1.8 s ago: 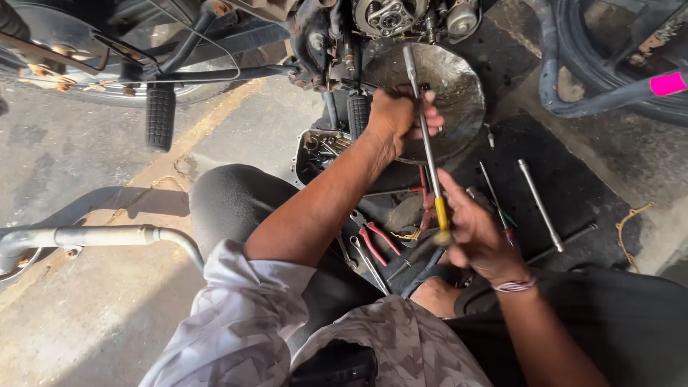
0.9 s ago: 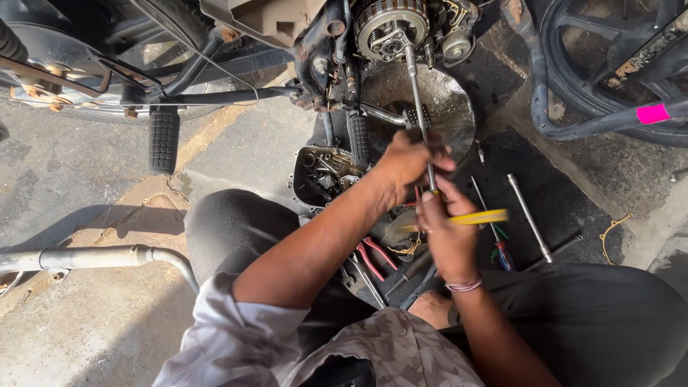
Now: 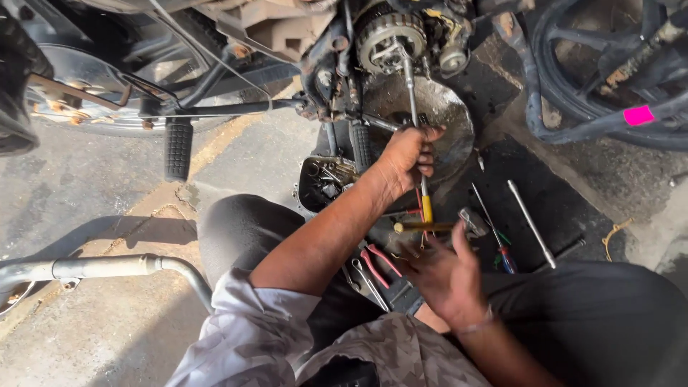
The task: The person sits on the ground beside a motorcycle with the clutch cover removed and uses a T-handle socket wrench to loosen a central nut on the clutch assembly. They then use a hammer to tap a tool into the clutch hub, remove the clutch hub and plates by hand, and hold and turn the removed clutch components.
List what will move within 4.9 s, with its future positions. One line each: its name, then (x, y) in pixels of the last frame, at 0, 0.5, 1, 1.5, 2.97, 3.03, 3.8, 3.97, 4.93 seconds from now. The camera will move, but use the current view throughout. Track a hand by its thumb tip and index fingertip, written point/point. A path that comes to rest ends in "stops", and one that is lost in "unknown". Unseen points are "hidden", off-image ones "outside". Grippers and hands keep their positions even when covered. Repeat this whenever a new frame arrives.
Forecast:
T-handle socket wrench with yellow handle: (418, 151) (419, 166) (404, 161) (394, 154) (388, 149) (389, 151) (398, 156) (395, 154) (401, 157)
left hand: (441, 131)/(442, 132) (418, 122)/(422, 122) (397, 106)/(401, 109) (409, 145)/(404, 135) (402, 130)/(403, 122) (402, 130)/(403, 122) (402, 122)/(405, 114) stops
right hand: (428, 224)/(450, 209) (412, 231)/(431, 207) (416, 208)/(408, 190) (399, 213)/(408, 187) (393, 215)/(389, 207) (397, 218)/(386, 209) (404, 218)/(429, 207) (401, 238)/(424, 223) (417, 229)/(416, 223)

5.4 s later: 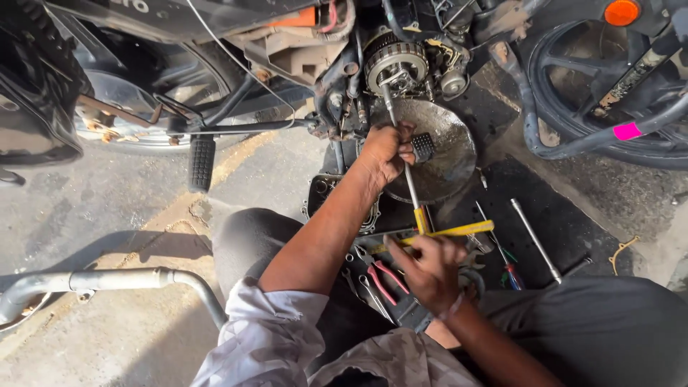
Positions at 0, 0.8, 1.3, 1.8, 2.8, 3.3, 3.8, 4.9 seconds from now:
T-handle socket wrench with yellow handle: (406, 168) (405, 171) (434, 171) (439, 174) (429, 167) (430, 168) (429, 166) (423, 171)
left hand: (410, 132)/(410, 126) (409, 143)/(411, 141) (438, 141)/(440, 143) (444, 147)/(447, 145) (443, 158)/(447, 155) (442, 155)/(445, 152) (435, 143)/(441, 145) (428, 131)/(435, 136)
right hand: (405, 253)/(396, 242) (422, 228)/(427, 217) (451, 232)/(454, 231) (469, 228)/(457, 228) (457, 246)/(471, 239) (443, 237)/(443, 237) (428, 248)/(419, 238) (461, 240)/(418, 255)

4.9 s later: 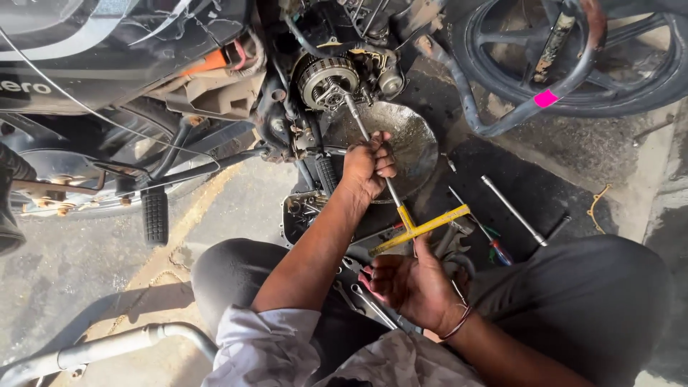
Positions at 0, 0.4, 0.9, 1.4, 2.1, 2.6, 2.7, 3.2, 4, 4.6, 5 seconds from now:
T-handle socket wrench with yellow handle: (383, 172) (382, 175) (383, 177) (384, 178) (385, 177) (382, 171) (382, 169) (380, 173) (383, 180) (384, 179) (380, 186)
left hand: (378, 133)/(385, 136) (382, 144)/(389, 146) (382, 133)/(387, 142) (377, 128)/(384, 139) (374, 132)/(381, 138) (399, 160)/(405, 164) (398, 155)/(405, 162) (390, 148)/(398, 157) (382, 141)/(393, 148) (377, 132)/(389, 141) (369, 130)/(382, 140)
right hand: (427, 231)/(392, 254) (394, 240)/(400, 219) (388, 258)/(391, 249) (406, 257)/(417, 247) (410, 245)/(411, 236) (380, 269)/(378, 242) (387, 266)/(383, 242) (386, 266)/(381, 251) (413, 257)/(408, 240) (386, 283)/(392, 263) (387, 282)/(389, 271)

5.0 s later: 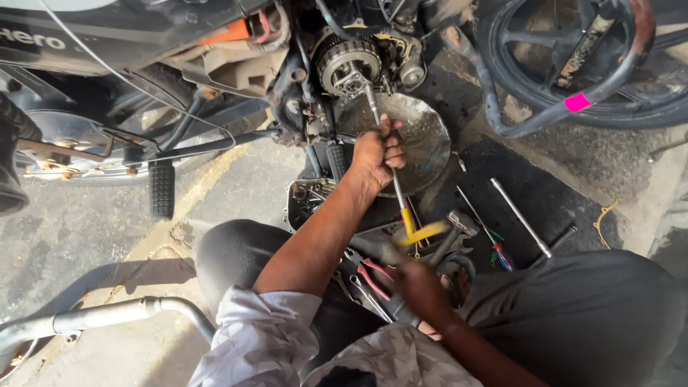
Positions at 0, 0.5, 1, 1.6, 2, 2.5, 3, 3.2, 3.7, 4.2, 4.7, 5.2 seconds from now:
T-handle socket wrench with yellow handle: (393, 172) (394, 169) (391, 167) (394, 167) (389, 174) (390, 178) (383, 172) (382, 171) (375, 169) (380, 168) (378, 172) (376, 174)
left hand: (387, 113)/(400, 124) (380, 109)/(392, 117) (388, 133)/(401, 138) (406, 138)/(414, 149) (399, 134)/(408, 146) (377, 133)/(395, 144) (369, 132)/(382, 140) (370, 132)/(381, 138) (392, 162)/(393, 159) (392, 153)/(396, 156) stops
right hand: (395, 267)/(397, 258) (414, 247)/(394, 251) (426, 228)/(420, 217) (411, 250)/(425, 220) (392, 264)/(393, 238) (394, 252)/(401, 232) (398, 233)/(392, 226) (401, 230)/(390, 225) (408, 249)/(425, 232) (420, 230)/(407, 242) (364, 266)/(362, 241) (386, 271)/(412, 227)

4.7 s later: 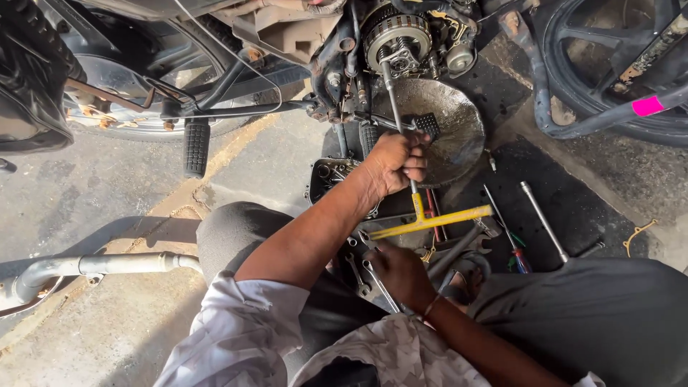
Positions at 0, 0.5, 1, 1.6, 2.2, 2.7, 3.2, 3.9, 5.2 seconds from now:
T-handle socket wrench with yellow handle: (406, 156) (404, 157) (410, 151) (420, 157) (411, 151) (381, 149) (356, 147) (418, 157) (421, 161)
left hand: (421, 138)/(424, 141) (423, 134)/(424, 138) (429, 119)/(419, 135) (424, 125)/(429, 129) (408, 123)/(411, 116) (280, 124)/(281, 118) (318, 138)/(323, 141) (434, 139)/(430, 129) (404, 85)/(415, 86)
right hand: (378, 250)/(379, 225) (403, 259)/(437, 218) (430, 234)/(450, 223) (427, 214)/(428, 192) (425, 205)/(415, 188) unknown

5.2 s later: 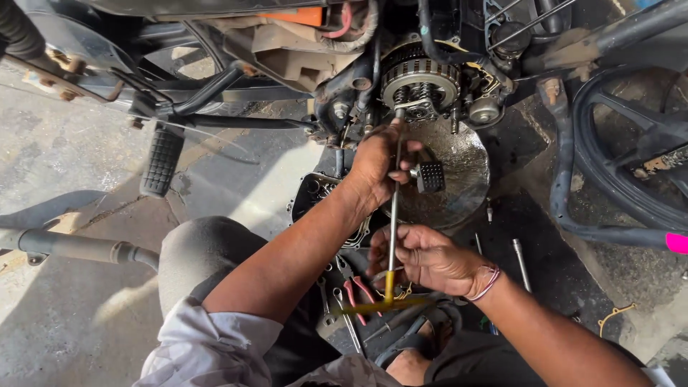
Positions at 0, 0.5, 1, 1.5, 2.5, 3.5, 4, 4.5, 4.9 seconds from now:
T-handle socket wrench with yellow handle: (394, 215) (393, 216) (395, 221) (402, 223) (424, 231) (436, 226) (438, 228) (425, 232) (427, 230)
left hand: (396, 123)/(407, 125) (384, 117)/(399, 125) (378, 102)/(411, 111) (389, 105)/(416, 112) (384, 107)/(414, 114) (381, 111)/(412, 120) stops
right hand: (392, 253)/(379, 246) (392, 246)/(383, 238) (396, 243)/(387, 242) (403, 236)/(391, 235) (420, 250)/(418, 256) (439, 231)/(419, 238) (440, 231)/(422, 238) (422, 234)/(418, 238) (428, 232)/(415, 236)

